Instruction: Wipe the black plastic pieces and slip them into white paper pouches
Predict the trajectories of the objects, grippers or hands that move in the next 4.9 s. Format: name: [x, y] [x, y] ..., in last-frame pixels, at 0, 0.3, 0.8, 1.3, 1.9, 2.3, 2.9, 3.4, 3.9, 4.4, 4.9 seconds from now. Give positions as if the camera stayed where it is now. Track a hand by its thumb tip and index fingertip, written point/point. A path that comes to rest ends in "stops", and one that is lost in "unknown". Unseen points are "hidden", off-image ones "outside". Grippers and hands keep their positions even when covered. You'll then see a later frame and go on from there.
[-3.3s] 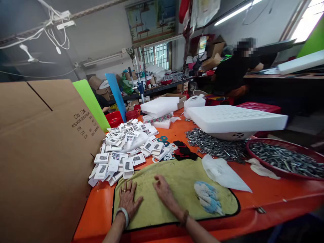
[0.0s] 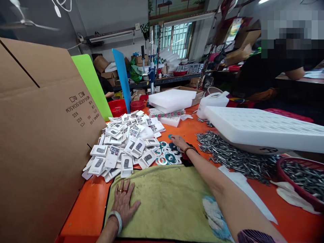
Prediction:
blue and white wiping rag: [215, 216] [215, 216] [215, 216] [215, 216] [215, 216] [215, 216] [215, 216] [218, 213] [177, 242] outside [217, 223]
left hand: [136, 200]/[133, 183] [136, 201]/[133, 184] [137, 201]/[133, 184] [138, 203]/[132, 183] [139, 203]/[131, 182] [138, 201]/[131, 183] [136, 198]/[130, 182] [135, 198]/[131, 182] [178, 232]/[180, 230] [167, 242]/[161, 239] [121, 216]/[144, 214]
right hand: [169, 137]/[170, 138] [167, 141]/[168, 139] [163, 158]/[162, 153] [140, 174]/[141, 176] [124, 179]/[125, 176] [125, 181]/[127, 179] [174, 200]/[173, 186] [218, 203]/[211, 208] [184, 232]/[174, 231] [177, 232]/[179, 235] [188, 227]/[191, 222]

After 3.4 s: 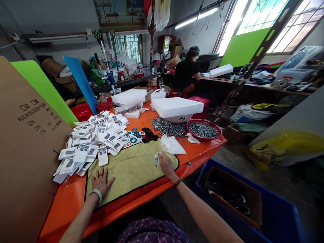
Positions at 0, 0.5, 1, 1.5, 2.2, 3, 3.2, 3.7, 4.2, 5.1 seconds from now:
blue and white wiping rag: [158, 159] [136, 178] [141, 184] [159, 158] stops
left hand: [112, 177]/[107, 169] [135, 174]/[140, 177] [129, 182]/[128, 186] [98, 183]/[114, 174] [100, 187]/[121, 177] [98, 187]/[118, 176] [97, 187]/[117, 175] [98, 188]/[119, 176] [101, 187]/[121, 176] [109, 183]/[115, 185]
right hand: [159, 154]/[157, 159] [137, 171]/[135, 176] [135, 175]/[139, 178] [141, 169]/[144, 168] [120, 199]/[124, 199] [121, 196]/[126, 204] [122, 196]/[124, 203] [122, 196]/[128, 202] [124, 193]/[122, 194] [134, 177]/[135, 176]

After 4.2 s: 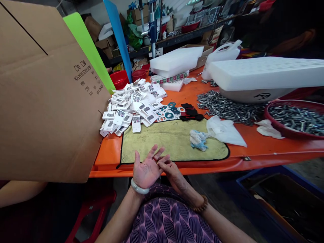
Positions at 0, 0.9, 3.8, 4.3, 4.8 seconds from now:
left hand: [137, 149]/[157, 146] [144, 149]/[149, 152] unknown
right hand: [159, 162]/[156, 161] [169, 151]/[168, 150] [174, 153]/[171, 141] stops

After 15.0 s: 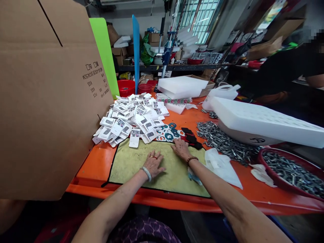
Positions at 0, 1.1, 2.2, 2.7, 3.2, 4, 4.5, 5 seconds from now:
left hand: [166, 169]/[163, 157] [171, 167]/[166, 154] [172, 167]/[165, 151] [165, 164]/[164, 151] [168, 164]/[165, 151] [134, 169]/[133, 156] [122, 164]/[120, 156] [121, 163]/[119, 155]
right hand: [173, 144]/[173, 142] [168, 148]/[166, 143] [162, 139]/[159, 139] unknown

